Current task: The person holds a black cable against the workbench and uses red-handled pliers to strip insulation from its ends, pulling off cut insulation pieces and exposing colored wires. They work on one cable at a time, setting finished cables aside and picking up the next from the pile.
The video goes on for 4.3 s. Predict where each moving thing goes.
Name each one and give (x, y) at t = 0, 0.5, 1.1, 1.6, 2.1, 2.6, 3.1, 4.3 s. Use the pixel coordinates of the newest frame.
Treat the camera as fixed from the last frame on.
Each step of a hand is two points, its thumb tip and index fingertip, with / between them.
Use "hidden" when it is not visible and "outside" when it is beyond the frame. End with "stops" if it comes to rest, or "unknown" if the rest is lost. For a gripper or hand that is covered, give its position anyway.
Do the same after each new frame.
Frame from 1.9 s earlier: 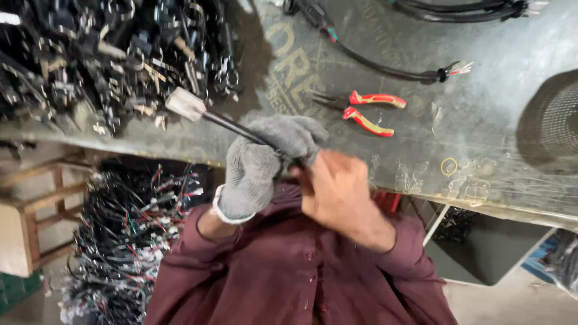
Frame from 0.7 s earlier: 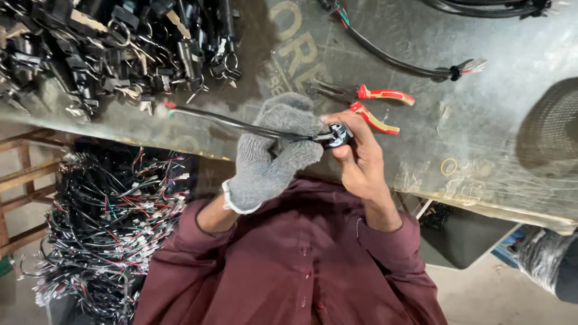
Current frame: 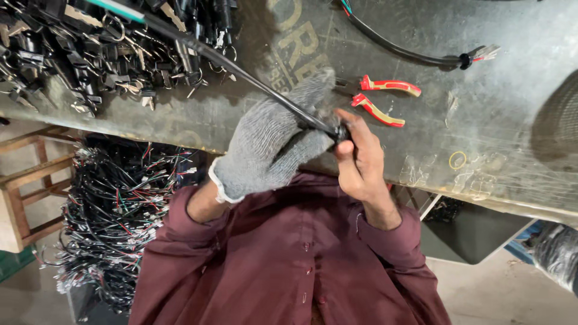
black cable with ignition switch: (237, 70) (261, 60) (307, 65) (253, 116) (194, 173) (358, 47) (398, 112) (390, 76)
red-handled pliers: (365, 93) (365, 93) (365, 93) (365, 93) (365, 93) (365, 93) (365, 93) (413, 123)
left hand: (322, 145)/(322, 114) (316, 139)/(310, 108) (304, 161)/(309, 114) (305, 199)/(321, 174) (306, 218)/(321, 197) (331, 126)/(336, 82) (317, 164)/(326, 119) (307, 139)/(321, 117)
right hand: (339, 139)/(337, 114) (327, 137)/(320, 114) (330, 146)/(320, 147) (318, 180)/(296, 154) (319, 202)/(291, 172) (335, 133)/(349, 110) (351, 142)/(354, 131) (354, 130)/(361, 119)

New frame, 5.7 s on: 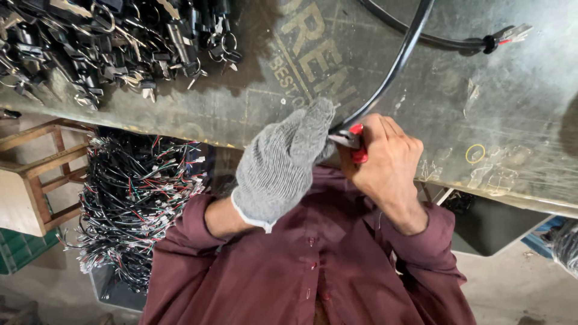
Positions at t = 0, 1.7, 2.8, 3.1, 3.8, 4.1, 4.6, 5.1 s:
black cable with ignition switch: (415, 34) hidden (302, 159) (359, 198) (332, 120) (264, 106) (243, 122) (235, 99)
red-handled pliers: (356, 143) (370, 78) stops
left hand: (313, 153)/(317, 112) (252, 52)/outside (283, 152)/(289, 115) (339, 198)/(342, 177) (317, 111)/(333, 96) (321, 122)/(328, 105) (333, 145)/(333, 100) (323, 140)/(327, 95)

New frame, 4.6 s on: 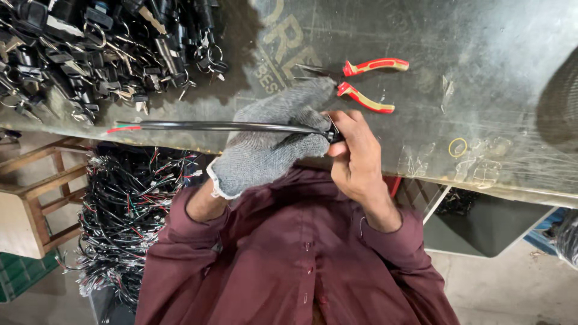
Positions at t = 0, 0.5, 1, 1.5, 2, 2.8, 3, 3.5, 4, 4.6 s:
black cable with ignition switch: (230, 126) (223, 106) (272, 61) (217, 158) (203, 180) (348, 74) (404, 59) (409, 76) (418, 82) (435, 83)
red-handled pliers: (350, 80) (350, 80) (350, 80) (350, 80) (350, 80) (350, 80) (365, 87) (356, 129) (353, 142) (345, 139)
left hand: (320, 146)/(317, 103) (311, 142)/(313, 99) (313, 142)/(319, 115) (317, 173)/(326, 136) (308, 186)/(316, 171) (308, 129)/(318, 111) (321, 136)/(326, 119) (339, 172)/(330, 110) (333, 176)/(330, 110) (326, 165)/(321, 120)
right hand: (337, 141)/(333, 116) (322, 147)/(327, 121) (339, 126)/(331, 114) (317, 152)/(300, 137) (315, 185)/(294, 166) (334, 109)/(367, 70) (357, 106)/(369, 90) (339, 126)/(345, 100) (327, 131)/(358, 132) (333, 132)/(345, 126)

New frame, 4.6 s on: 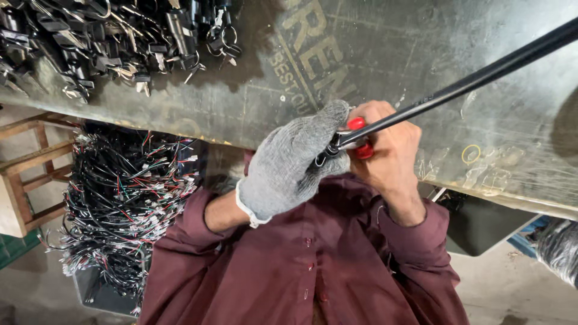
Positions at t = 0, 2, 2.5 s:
red-handled pliers: (358, 138) (379, 83) (379, 83)
left hand: (335, 163)/(337, 117) (263, 82)/(237, 27) (319, 135)/(330, 122)
right hand: (343, 128)/(356, 123) (461, 14)/outside (386, 92)/(368, 79)

